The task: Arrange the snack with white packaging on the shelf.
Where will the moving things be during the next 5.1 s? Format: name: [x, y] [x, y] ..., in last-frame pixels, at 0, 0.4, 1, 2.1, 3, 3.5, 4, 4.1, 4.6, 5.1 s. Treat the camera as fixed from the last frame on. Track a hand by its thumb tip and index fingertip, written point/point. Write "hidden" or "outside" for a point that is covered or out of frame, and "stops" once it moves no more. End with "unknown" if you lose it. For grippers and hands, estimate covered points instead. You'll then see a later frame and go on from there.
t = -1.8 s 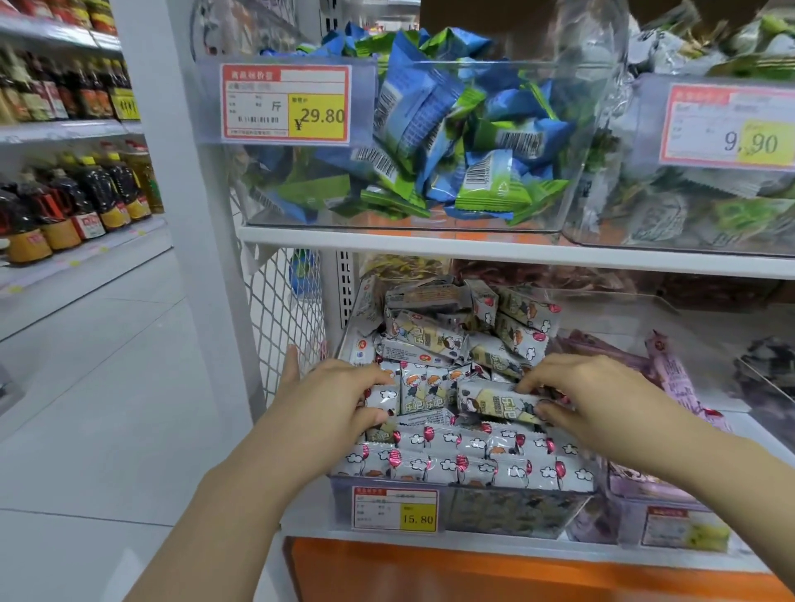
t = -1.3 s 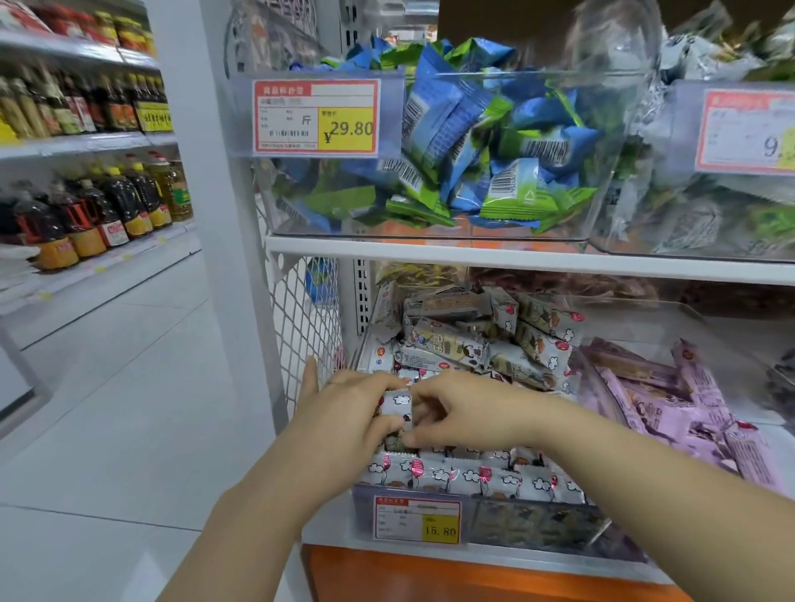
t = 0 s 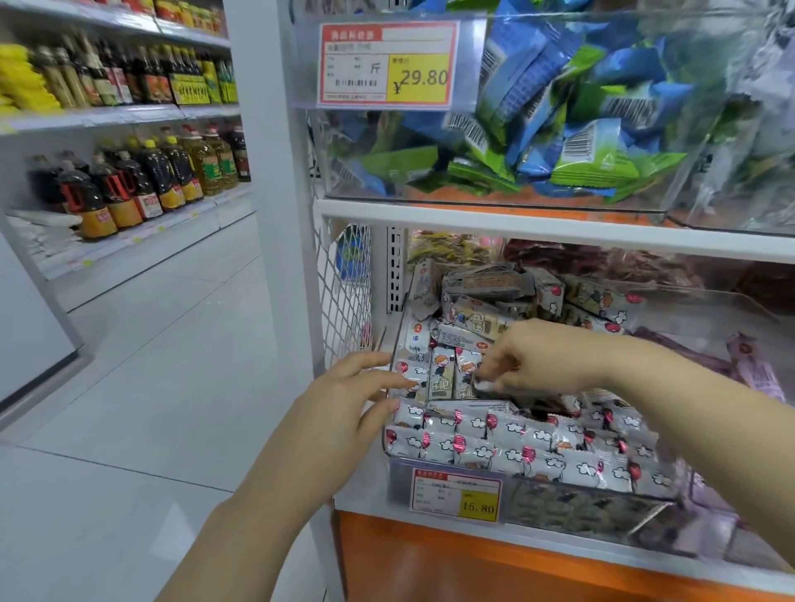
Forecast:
white snack packet: [472, 407] [472, 407] [473, 396] [414, 373] [442, 375] [442, 385] [440, 389] [441, 392] [443, 389] [475, 386]
left hand: [398, 393]/[416, 375] [396, 394]/[416, 373] [398, 392]/[414, 373] [422, 381]/[429, 323] [412, 379]/[428, 375] [408, 390]/[425, 385] [408, 371]/[425, 369] [399, 375]/[421, 378] [410, 392]/[423, 392] [425, 386]/[453, 352]
right hand: [485, 383]/[476, 381] [520, 406]/[489, 399] [505, 382]/[503, 390] [409, 356]/[410, 346] [453, 374]/[439, 324] [437, 361]/[430, 372] [426, 372]/[432, 378] [428, 380]/[433, 377] [430, 378]/[443, 377] [492, 354]/[501, 371]

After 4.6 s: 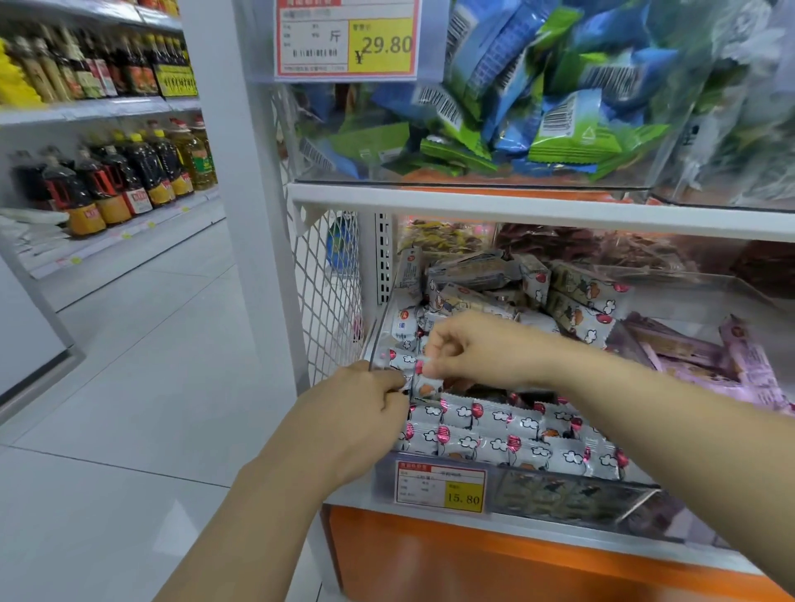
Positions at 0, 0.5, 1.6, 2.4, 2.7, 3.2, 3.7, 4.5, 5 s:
white snack packet: [427, 380] [460, 376] [456, 388] hidden hidden hidden hidden hidden hidden
white snack packet: [588, 288] [588, 288] [588, 288] [588, 288] [591, 288] [675, 287] [560, 315] [504, 338] [495, 370]
white snack packet: [580, 320] [580, 320] [580, 320] [580, 320] [586, 318] [660, 328] [598, 343] [559, 339] [530, 380]
left hand: [393, 384]/[409, 383] [407, 377]/[438, 342] [412, 378]/[441, 366] [511, 345]/[534, 327] [538, 354]/[551, 339] [554, 314]/[587, 274] [550, 333]/[566, 265] [512, 322]/[513, 284] [505, 378]/[513, 360]
right hand: [415, 368]/[428, 368] [477, 343]/[488, 360] [456, 359]/[457, 373] [593, 340]/[633, 328] [569, 319]/[589, 262] [679, 348]/[690, 289] [591, 342]/[604, 276] [546, 331]/[539, 292] [519, 382]/[520, 364]

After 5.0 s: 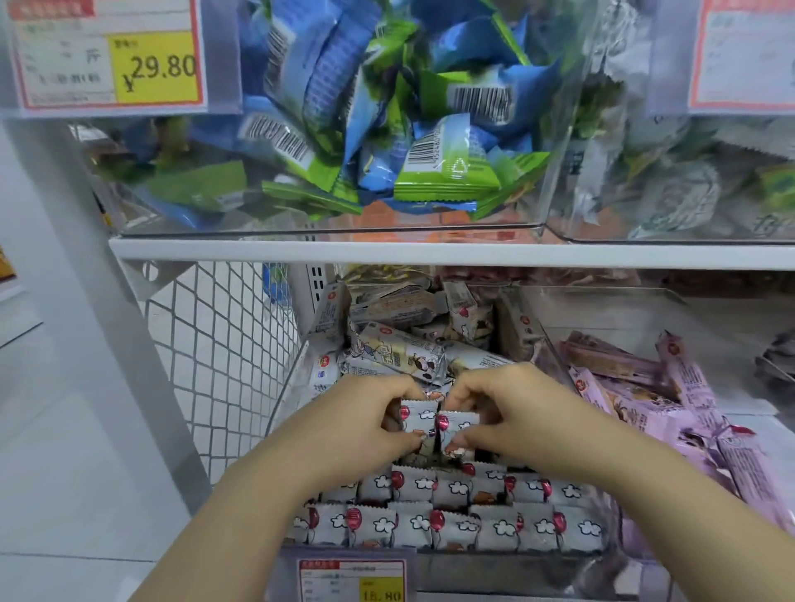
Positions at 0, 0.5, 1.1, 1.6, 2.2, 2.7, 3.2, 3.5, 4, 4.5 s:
white snack packet: [497, 428] [497, 428] [497, 428] [497, 428] [497, 428] [497, 428] [470, 434] [464, 434] [475, 419] [396, 309]
white snack packet: [419, 425] [416, 447] [409, 426] [415, 400] [415, 404] [408, 402] [412, 404] [390, 414] [373, 415] [306, 395]
white snack packet: [456, 434] [448, 450] [445, 431] [454, 401] hidden hidden hidden hidden hidden hidden
white snack packet: [519, 325] [519, 325] [519, 325] [502, 326] [507, 344] [495, 311] [491, 313] [491, 313] [491, 313] hidden
left hand: [430, 433]/[438, 411] [428, 445]/[426, 436] [406, 398]/[398, 408] [406, 362]/[398, 375] [408, 370]/[397, 383] [401, 367]/[390, 380] [395, 377]/[393, 391] [361, 399]/[360, 410] [344, 392]/[337, 409] [264, 369]/[253, 384]
right hand: [445, 436]/[443, 417] [434, 445]/[451, 440] [438, 400]/[448, 413] [541, 329]/[559, 336] [534, 354]/[542, 339] [507, 327]/[513, 325] [474, 423]/[474, 409] [467, 429]/[458, 397] [486, 420]/[476, 388] [420, 303]/[436, 310]

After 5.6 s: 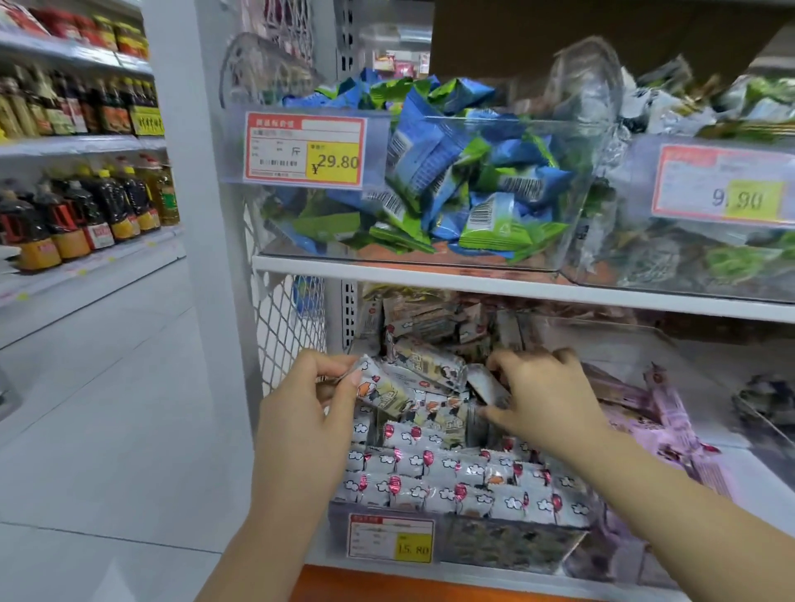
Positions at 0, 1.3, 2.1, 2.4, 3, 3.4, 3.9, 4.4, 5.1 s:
white snack packet: [383, 386] [339, 378] [366, 388] [389, 394] [418, 408] [412, 411] hidden hidden hidden
white snack packet: [488, 386] [384, 411] [410, 407] [427, 408] [469, 417] [470, 415] [452, 420] hidden hidden
left hand: [360, 366]/[359, 375] [320, 357]/[320, 365] [353, 366]/[354, 369] [373, 374]/[374, 382] [417, 387]/[418, 393] [412, 398]/[408, 409] [445, 438]/[447, 414] [415, 454]/[418, 466] [418, 444]/[423, 452]
right hand: [472, 400]/[486, 360] [387, 394]/[381, 375] [407, 402]/[438, 440] [436, 397]/[425, 422] [479, 394]/[483, 413] [477, 395]/[486, 424] [450, 403]/[446, 421] [425, 452]/[420, 458] [460, 441]/[436, 426]

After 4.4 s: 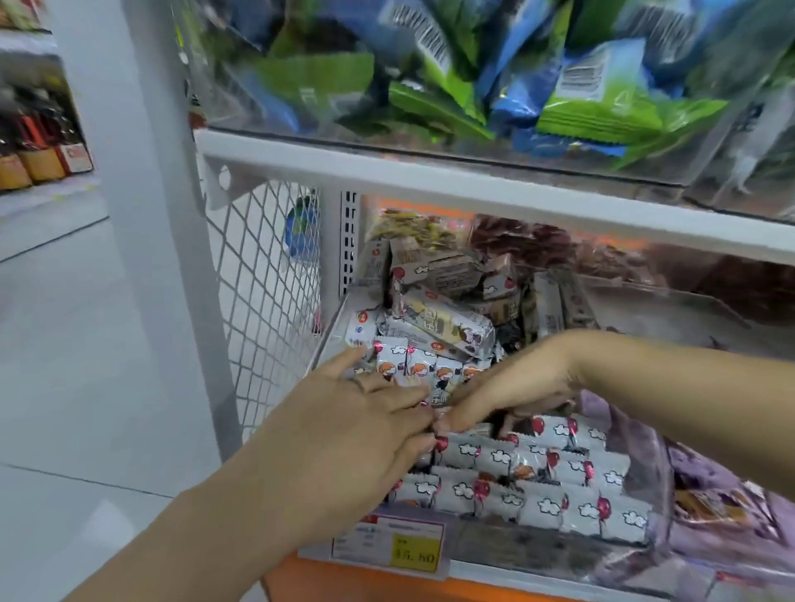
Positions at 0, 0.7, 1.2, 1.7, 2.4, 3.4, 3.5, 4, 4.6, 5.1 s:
white snack packet: hidden [485, 397] [569, 374] [518, 360] [458, 415] hidden hidden hidden hidden hidden
white snack packet: [547, 305] [547, 305] [547, 305] [547, 305] [547, 305] [547, 305] [517, 392] [534, 379] [534, 379] hidden
white snack packet: hidden hidden hidden hidden hidden hidden hidden hidden [531, 400] [596, 353]
left hand: [424, 436]/[424, 447] [428, 423]/[432, 430] [505, 412]/[498, 334] [497, 345]/[518, 283] [463, 419]/[472, 409] [478, 396]/[490, 387] [493, 390]/[501, 370] [527, 396]/[535, 370] [518, 381]/[549, 366] [532, 374]/[613, 348]
right hand: [434, 431]/[424, 433] [480, 421]/[449, 400] [648, 428]/[619, 336] [593, 377]/[598, 369] [563, 407]/[540, 387] [554, 365]/[552, 323] [552, 364]/[539, 327] [620, 349]/[588, 317] [652, 361]/[621, 339] [610, 331]/[571, 316]

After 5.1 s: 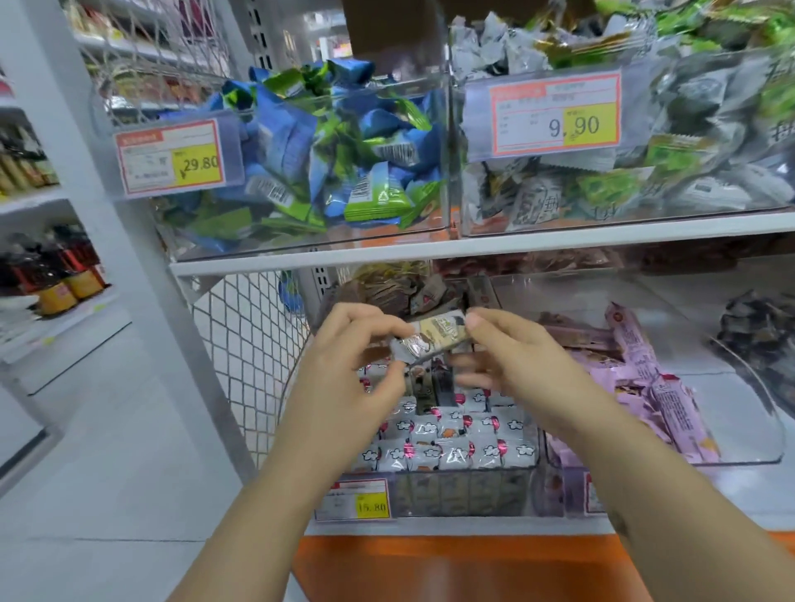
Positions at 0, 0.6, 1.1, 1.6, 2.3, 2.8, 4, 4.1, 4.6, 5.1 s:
white snack packet: [431, 336] [421, 373] [408, 392] [426, 401] hidden hidden hidden hidden hidden hidden
white snack packet: [378, 335] [378, 335] [378, 335] [377, 337] [474, 318] [468, 335] [443, 383] [444, 391] hidden hidden
left hand: [397, 359]/[420, 331] [373, 400]/[389, 373] [385, 390]/[406, 373] [413, 395]/[429, 387] [413, 396]/[431, 387] [424, 382]/[433, 376] [413, 383]/[414, 397] [411, 388]/[415, 401] [469, 393]/[475, 385] [499, 391]/[469, 408]
right hand: [462, 318]/[453, 314] [411, 362]/[407, 337] [409, 381]/[419, 397] [407, 340]/[404, 312] [458, 335]/[459, 317] [451, 342]/[472, 316] [436, 395]/[446, 374] [441, 396]/[447, 382] [518, 372]/[507, 347] [524, 371]/[510, 339]

